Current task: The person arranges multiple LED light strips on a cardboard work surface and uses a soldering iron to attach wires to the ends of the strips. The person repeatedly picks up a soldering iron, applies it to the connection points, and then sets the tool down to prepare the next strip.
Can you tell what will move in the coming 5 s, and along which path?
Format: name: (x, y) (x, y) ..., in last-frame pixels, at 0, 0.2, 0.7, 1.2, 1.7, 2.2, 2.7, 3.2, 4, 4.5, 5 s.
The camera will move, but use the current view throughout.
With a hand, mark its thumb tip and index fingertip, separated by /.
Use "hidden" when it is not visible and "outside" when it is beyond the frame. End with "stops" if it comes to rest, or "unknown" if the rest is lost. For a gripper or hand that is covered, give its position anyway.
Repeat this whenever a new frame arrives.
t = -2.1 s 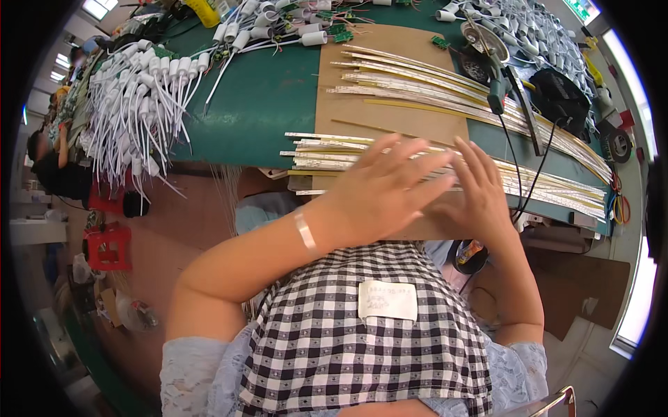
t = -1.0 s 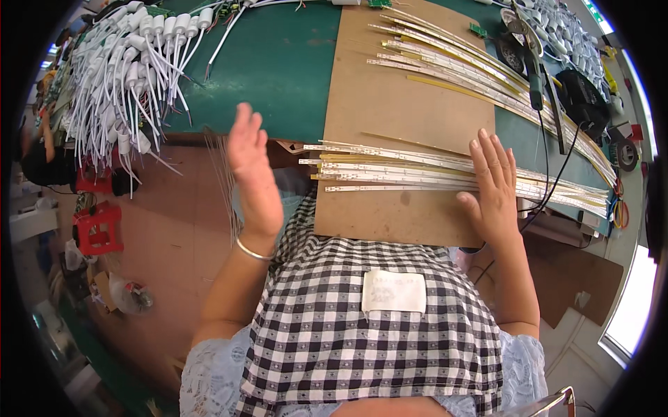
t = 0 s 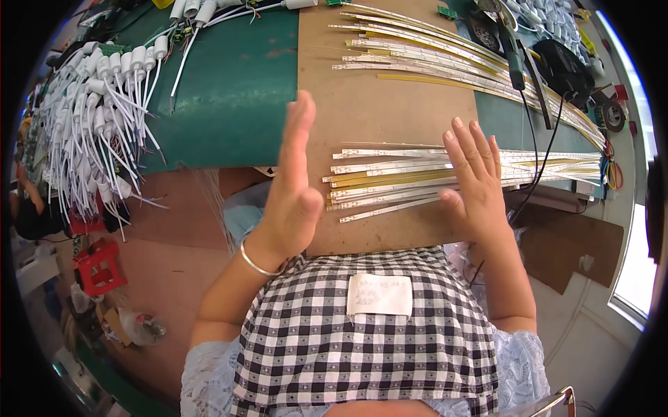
bunch of white and yellow LED strips: (444, 175) (450, 174) (462, 170) (461, 167) (464, 167) (469, 166) (472, 166) (467, 163) (474, 162) (452, 162) (463, 162)
left hand: (321, 208)/(303, 100) (357, 233)/(342, 161) (349, 224)/(340, 189) (343, 175)/(340, 172) (338, 184)/(338, 177) (349, 185)/(349, 180) (343, 183)/(343, 178) (344, 185)/(343, 181) (324, 134)/(323, 126) (323, 138)/(323, 125) (361, 185)/(355, 116)
right hand: (429, 195)/(444, 132) (426, 174)/(425, 167) (386, 165)/(382, 156) (409, 192)/(409, 189) (411, 173)/(406, 166) (413, 167)/(413, 161) (420, 165)/(414, 159) (402, 166)/(402, 160) (420, 142)/(422, 139) (417, 139)/(412, 133) (433, 170)/(442, 118)

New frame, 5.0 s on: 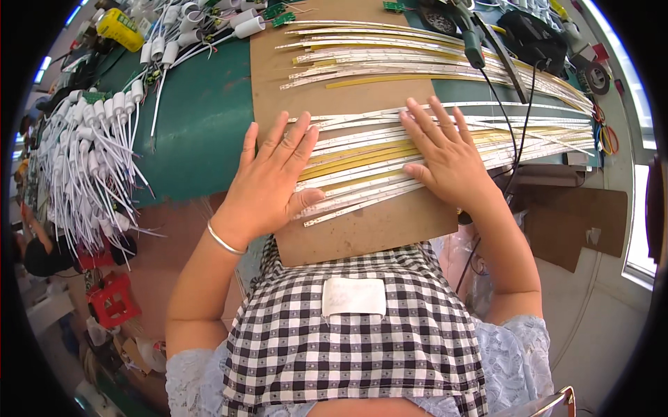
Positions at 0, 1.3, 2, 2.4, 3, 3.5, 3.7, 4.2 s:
bunch of white and yellow LED strips: (428, 154) (404, 155) (397, 155) (413, 152) (412, 150) (412, 149) (415, 148) (418, 147)
left hand: (325, 194)/(312, 129) (327, 265)/(314, 203) (300, 244)/(299, 217) (296, 220)/(297, 213) (299, 224)/(301, 217) (303, 224)/(302, 222) (298, 220)/(299, 218) (290, 209)/(298, 206)
right hand: (401, 167)/(403, 114) (384, 191)/(382, 147) (384, 252)/(376, 204) (378, 251)/(375, 201) (376, 250)/(372, 205) (377, 243)/(372, 209) (377, 243)/(372, 209) (382, 241)/(372, 209)

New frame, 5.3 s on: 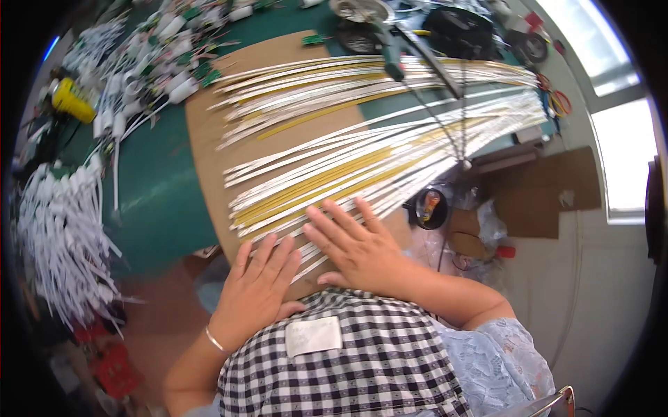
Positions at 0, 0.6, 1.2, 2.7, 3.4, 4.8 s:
bunch of white and yellow LED strips: (371, 167) (345, 183) (388, 157) (352, 179) (379, 168) (351, 178)
left hand: (302, 308)/(297, 256) (262, 268)/(257, 256) (245, 245)/(243, 240) (262, 267)/(261, 256) (240, 257)/(234, 257) (256, 231)/(254, 225)
right hand: (321, 279)/(310, 225) (345, 262)/(335, 220) (326, 203)/(330, 201) (354, 276)/(341, 225) (330, 285)/(311, 237) (341, 277)/(322, 224)

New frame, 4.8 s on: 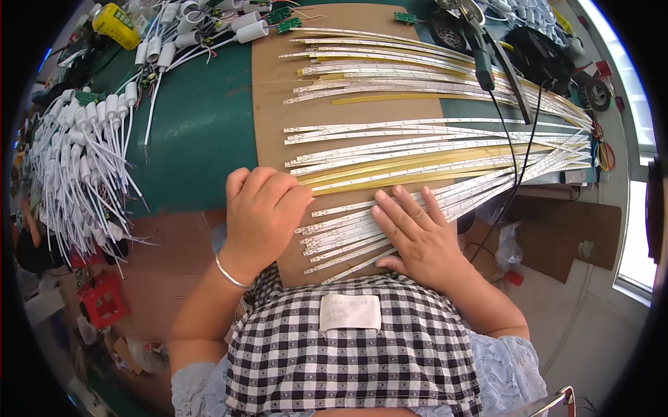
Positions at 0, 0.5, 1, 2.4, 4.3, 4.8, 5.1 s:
left hand: (305, 200)/(306, 194) (308, 209)/(303, 208) (298, 201)/(296, 198) (310, 200)/(308, 187) (301, 162)/(297, 132) (311, 198)/(293, 134) (285, 176)/(268, 115)
right hand: (377, 265)/(374, 208) (381, 257)/(383, 205) (382, 252)/(382, 208) (371, 259)/(368, 201) (418, 149)/(408, 131) (415, 162)/(405, 133) (375, 172)/(386, 117)

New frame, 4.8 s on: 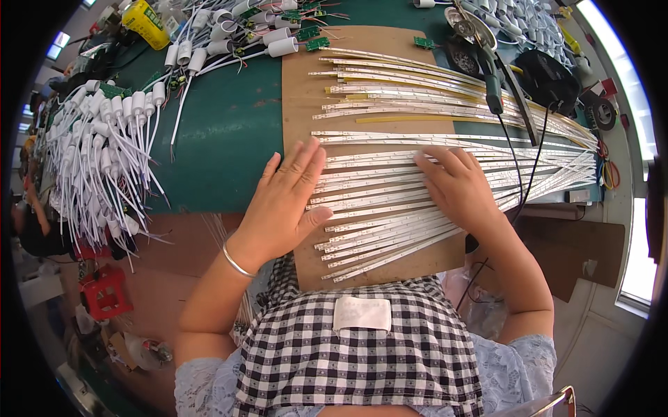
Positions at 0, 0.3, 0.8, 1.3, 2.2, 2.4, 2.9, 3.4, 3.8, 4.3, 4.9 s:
bunch of white and yellow LED strips: (433, 186) (436, 184) (428, 196) (425, 196) (432, 193) (444, 191) (463, 186) (463, 185) (460, 178) (458, 194) (443, 194)
dark metal bar: (523, 104) (523, 104) (523, 104) (523, 104) (523, 104) (523, 104) (523, 104) (523, 104) (523, 104) (517, 89) (530, 94)
left hand: (331, 207)/(317, 147) (310, 184)/(295, 127) (287, 179)/(290, 117) (269, 230)/(284, 147) (360, 277)/(358, 214) (348, 238)/(332, 167) (355, 218)/(340, 152) (359, 136)/(358, 121) (351, 109)/(351, 102) (347, 193)/(348, 138) (365, 219)/(358, 157)
right hand: (428, 179)/(420, 151) (390, 187)/(402, 136) (387, 205)/(401, 148) (399, 214)/(416, 156) (385, 243)/(399, 188) (379, 205)/(394, 148) unknown

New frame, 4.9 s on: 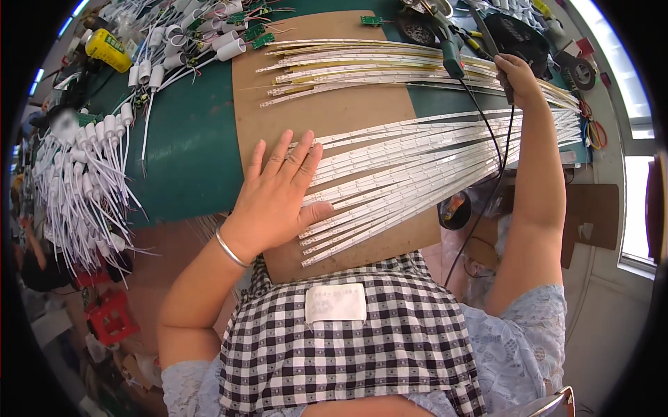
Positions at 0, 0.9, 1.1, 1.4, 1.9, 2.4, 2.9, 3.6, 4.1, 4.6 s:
bunch of white and yellow LED strips: (407, 170) (405, 162) (391, 160) (391, 163) (388, 166) (399, 162) (403, 164) (402, 160) stops
dark metal bar: (496, 57) (344, 170) (341, 171) (334, 168) (335, 164) (334, 169) (337, 171) (330, 168) stops
left hand: (328, 206)/(314, 146) (304, 224)/(285, 163) (297, 232)/(281, 169) (311, 248)/(301, 190) (315, 282)/(320, 226) (310, 284)/(313, 234) (312, 289)/(318, 252) (305, 256)/(303, 218) (300, 250)/(301, 226) (296, 241)/(300, 229)
right hand: (493, 56)/(489, 57) (348, 200)/(365, 173) (350, 193)/(353, 148) (343, 190)/(334, 145) (349, 271)/(332, 231) (346, 277)/(336, 236) (352, 279)/(338, 241) (332, 268)/(333, 218) (334, 266)/(338, 215) (338, 266)/(340, 221)

